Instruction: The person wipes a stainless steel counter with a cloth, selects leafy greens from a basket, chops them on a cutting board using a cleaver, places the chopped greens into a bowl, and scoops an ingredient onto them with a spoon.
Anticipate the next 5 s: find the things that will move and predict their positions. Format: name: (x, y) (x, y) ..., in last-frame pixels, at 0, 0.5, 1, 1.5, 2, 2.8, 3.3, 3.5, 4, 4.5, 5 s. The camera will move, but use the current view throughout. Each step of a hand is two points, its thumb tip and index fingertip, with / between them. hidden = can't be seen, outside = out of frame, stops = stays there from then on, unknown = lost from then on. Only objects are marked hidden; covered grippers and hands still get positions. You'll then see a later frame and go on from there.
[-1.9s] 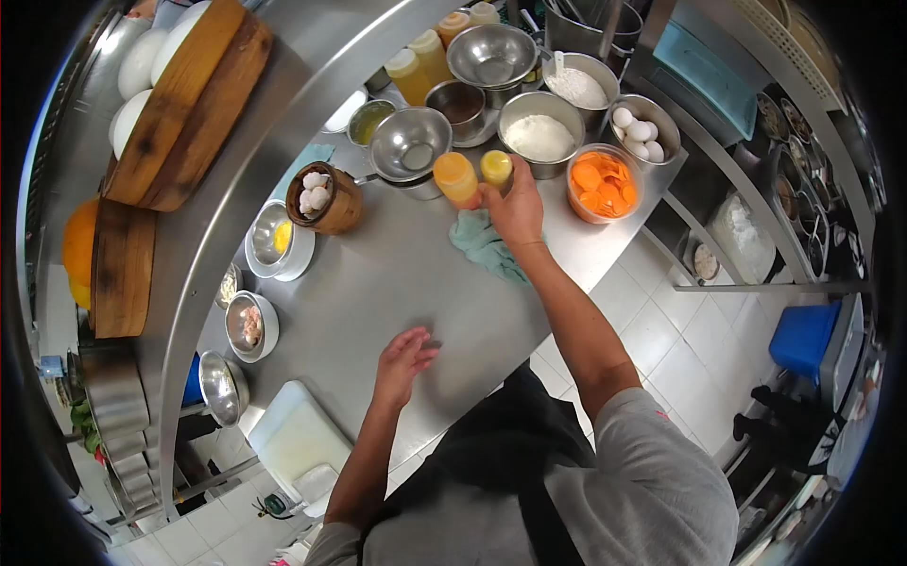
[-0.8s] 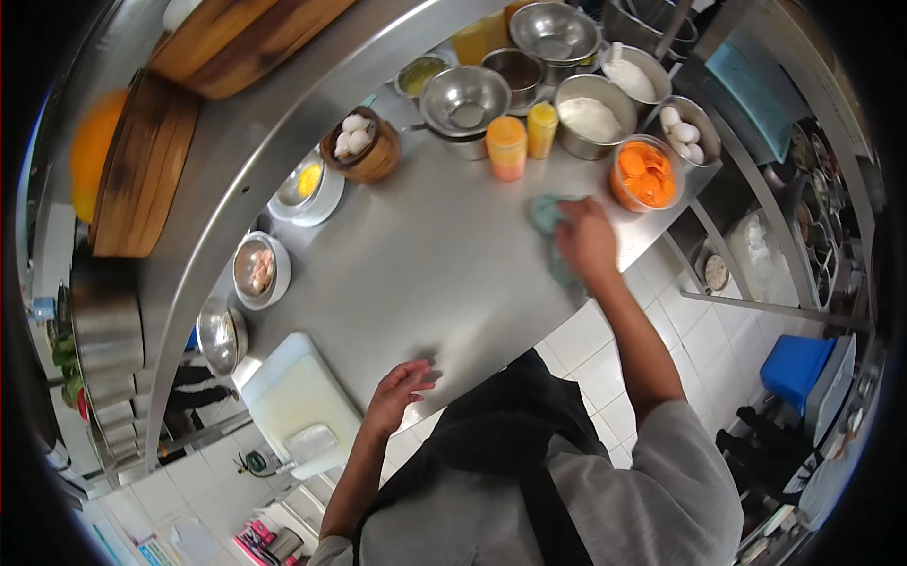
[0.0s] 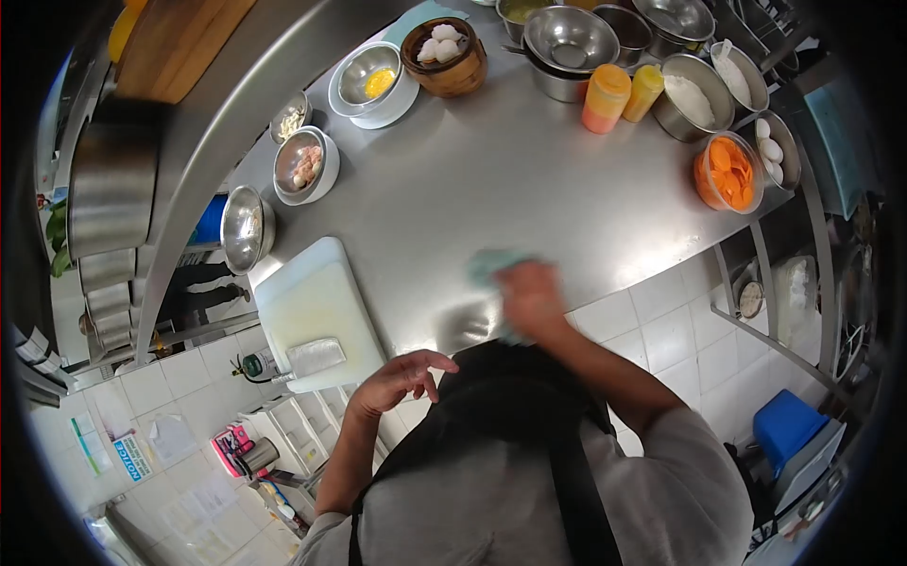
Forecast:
teal cloth: (499, 276) (531, 224) (392, 331) (708, 230) (625, 213) (625, 213) (625, 213) (625, 213) (625, 213) (625, 213) (585, 237)
empty steel bowl: (570, 40) (570, 40) (570, 40) (570, 40) (570, 40) (547, 201) (650, 441) (640, 447) (717, 240) hidden hidden
left hand: (421, 371)/(449, 366) (386, 411)/(406, 391) (377, 441)/(396, 422) (397, 399)/(413, 381) (428, 373)/(443, 352) (411, 387)/(428, 367) (451, 373)/(454, 358) (429, 383)/(427, 373) (446, 419)/(446, 409) (470, 457)/(469, 452) (432, 400)/(436, 396)
right hand: (506, 293)/(500, 275) (526, 229)/(547, 199) (401, 359)/(388, 345) (694, 239)/(712, 222) (547, 169)/(566, 115) (560, 269)/(562, 259) (634, 452)/(639, 448) (627, 447)/(632, 445) (690, 270)/(699, 252) (629, 231)/(630, 200) (585, 253)/(602, 244)

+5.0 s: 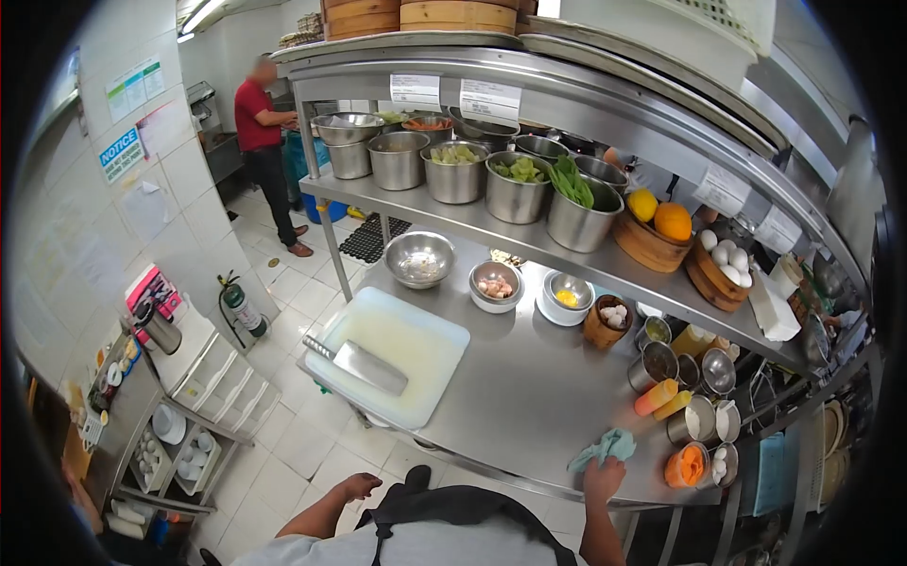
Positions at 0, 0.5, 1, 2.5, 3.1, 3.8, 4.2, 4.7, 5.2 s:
teal cloth: (605, 450) (590, 430) (538, 427) (625, 436) stops
white perforated plastic basket: (694, 25) (694, 25) (694, 25) (694, 25) (694, 25) (694, 25) outside outside (856, 194)
left hand: (381, 481)/(379, 483) (415, 426)/(415, 430) (543, 376)/(562, 360) (696, 230)/(699, 193) (701, 232)/(700, 196) (620, 370)/(640, 301) (473, 518)/(560, 443) (380, 456)/(426, 400) unknown
right hand: (593, 461)/(605, 463) (565, 440)/(577, 443) (532, 445)/(543, 442) (603, 443)/(613, 445) (603, 443)/(613, 445) (722, 372)/(709, 324) unknown

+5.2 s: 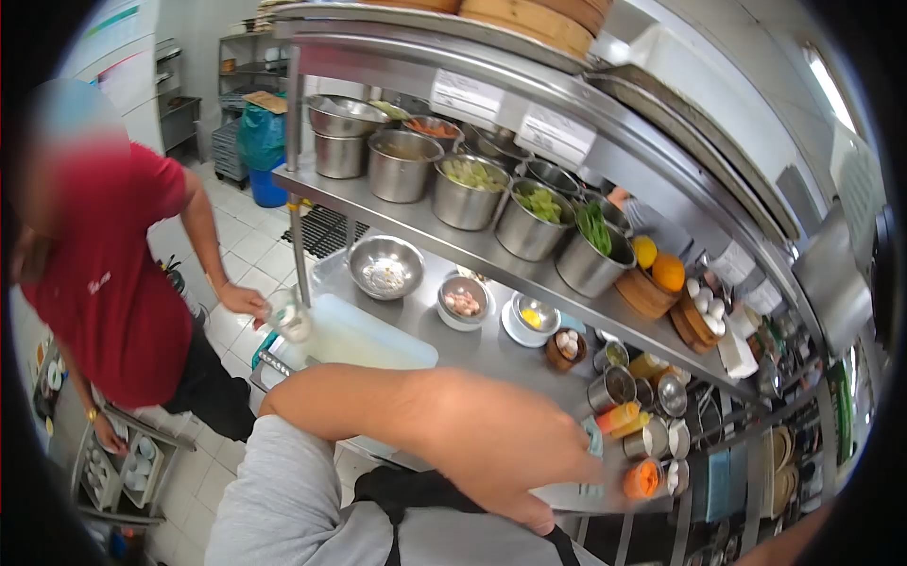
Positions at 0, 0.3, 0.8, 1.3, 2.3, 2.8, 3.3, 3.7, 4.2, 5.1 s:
white perforated plastic basket: (842, 303) (824, 438) (667, 524) (573, 439) (512, 420) stops
bunch of leafy greens: hidden hidden (642, 558) (561, 470) (528, 449) (530, 448) (539, 446) (519, 450) stops

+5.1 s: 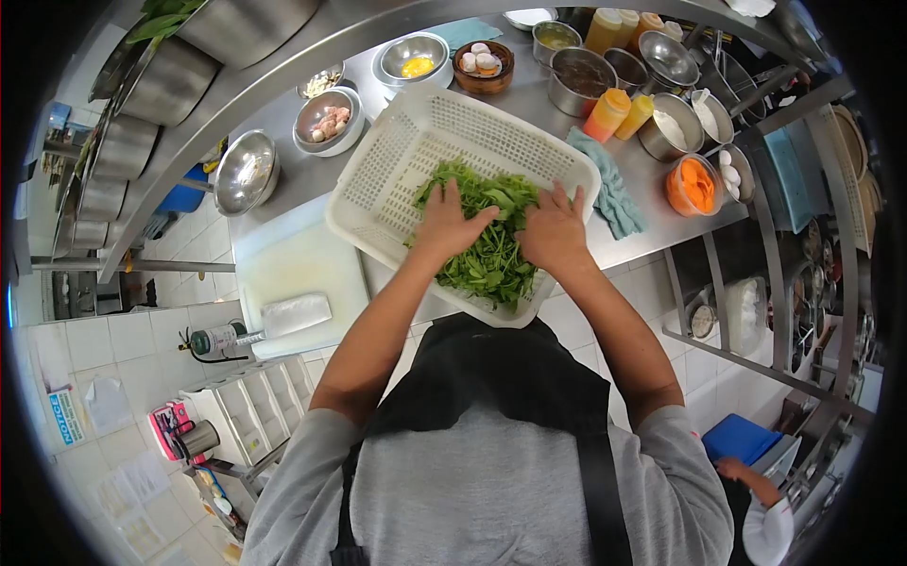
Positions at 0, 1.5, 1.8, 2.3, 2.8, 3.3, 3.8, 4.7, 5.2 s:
bunch of leafy greens: (482, 233) (476, 226) (464, 224) (444, 218) (479, 225) (452, 207) (423, 209) (493, 239) (479, 232)
left hand: (490, 217)/(440, 178) (467, 245)/(423, 182) (442, 219)/(414, 178) (445, 225)/(427, 183) (482, 256)/(478, 203) (451, 210)/(444, 193) (415, 211)/(419, 204) (508, 270)/(504, 225) (485, 232)/(491, 214)
right hand: (523, 236)/(532, 210) (497, 269)/(511, 241) (494, 265)/(513, 233) (491, 236)/(498, 216) (490, 222)/(493, 208) (481, 265)/(520, 208) (500, 260)/(529, 217) (511, 193)/(517, 159) (478, 200)/(522, 139)

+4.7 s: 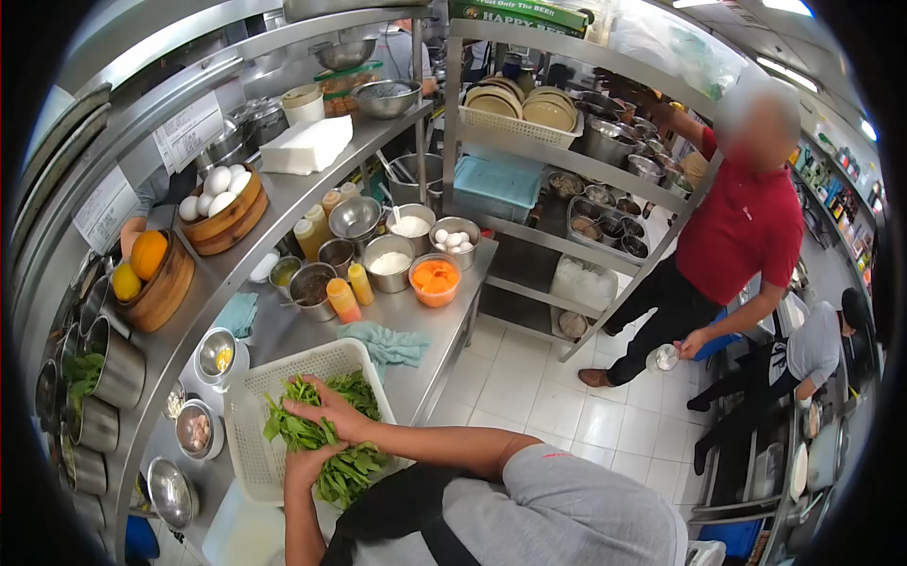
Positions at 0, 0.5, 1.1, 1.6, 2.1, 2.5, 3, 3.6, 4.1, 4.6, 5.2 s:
white perforated plastic basket: (312, 420) (312, 420) (307, 430) (295, 445) (310, 423) stops
bunch of leafy greens: (320, 436) (312, 439) (250, 538) outside outside stops
left hand: (341, 446)/(324, 424) (313, 436)/(314, 424) (239, 535)/(236, 517) outside outside/(203, 537) (336, 540)/(324, 525) (327, 553)/(321, 550) (248, 558)/(220, 539) (351, 454)/(346, 401) (345, 444)/(340, 441) (337, 416)/(355, 429)
right hand: (289, 405)/(290, 384) (281, 421)/(283, 371) (316, 440)/(300, 401) (299, 466)/(291, 444) (343, 458)/(330, 418) (350, 441)/(331, 416) (354, 448)/(332, 414) (430, 422)/(426, 388) (471, 481)/(467, 465) (467, 344)/(466, 334) (459, 305)/(457, 303)

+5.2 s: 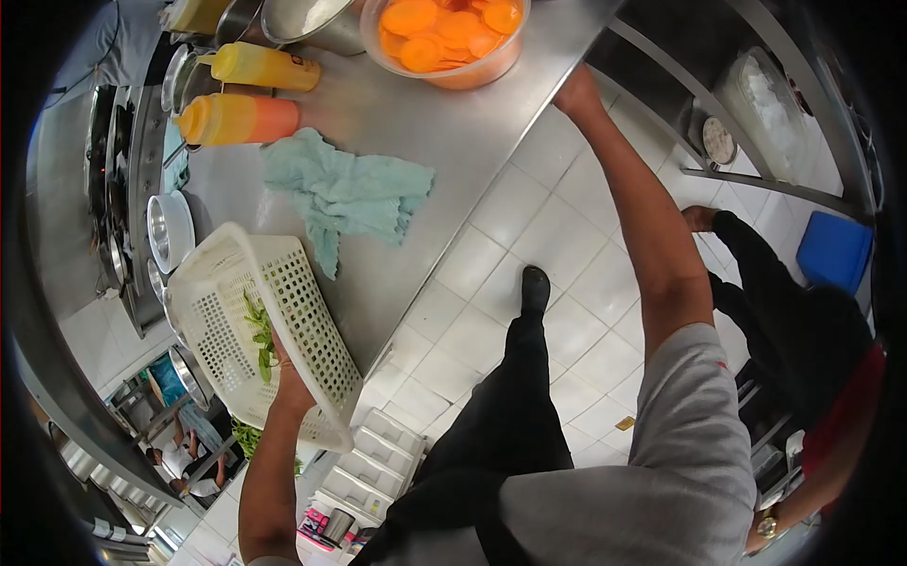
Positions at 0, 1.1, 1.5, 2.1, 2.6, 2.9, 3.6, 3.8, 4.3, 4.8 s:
empty steel bowl: hidden (316, 441) (287, 425) stops
bunch of leafy greens: (248, 440) (248, 440) (248, 440) (248, 440) (263, 443) (265, 431) (283, 436) (278, 437) (286, 432) (287, 429)
steel cleaver: (301, 422) (301, 422) (301, 422) (299, 416) (283, 391) (289, 382) (295, 392) (293, 392) (260, 414) (267, 407)
left hand: (274, 334)/(319, 318) (249, 427)/(214, 385) (236, 463)/(220, 448) (296, 476)/(288, 473) (252, 468)/(245, 466) (237, 457)/(237, 453) (279, 464)/(245, 439) (279, 468)/(236, 443) (283, 449)/(253, 435) (284, 447)/(257, 436)
right hand: (538, 66)/(535, 59) (349, 475)/(338, 467) (314, 488)/(288, 471) (321, 487)/(328, 473) (301, 481)/(307, 475) (303, 471)/(318, 471) (305, 470)/(308, 461) (297, 464)/(301, 457) (267, 481)/(266, 473) (269, 468)/(266, 460)

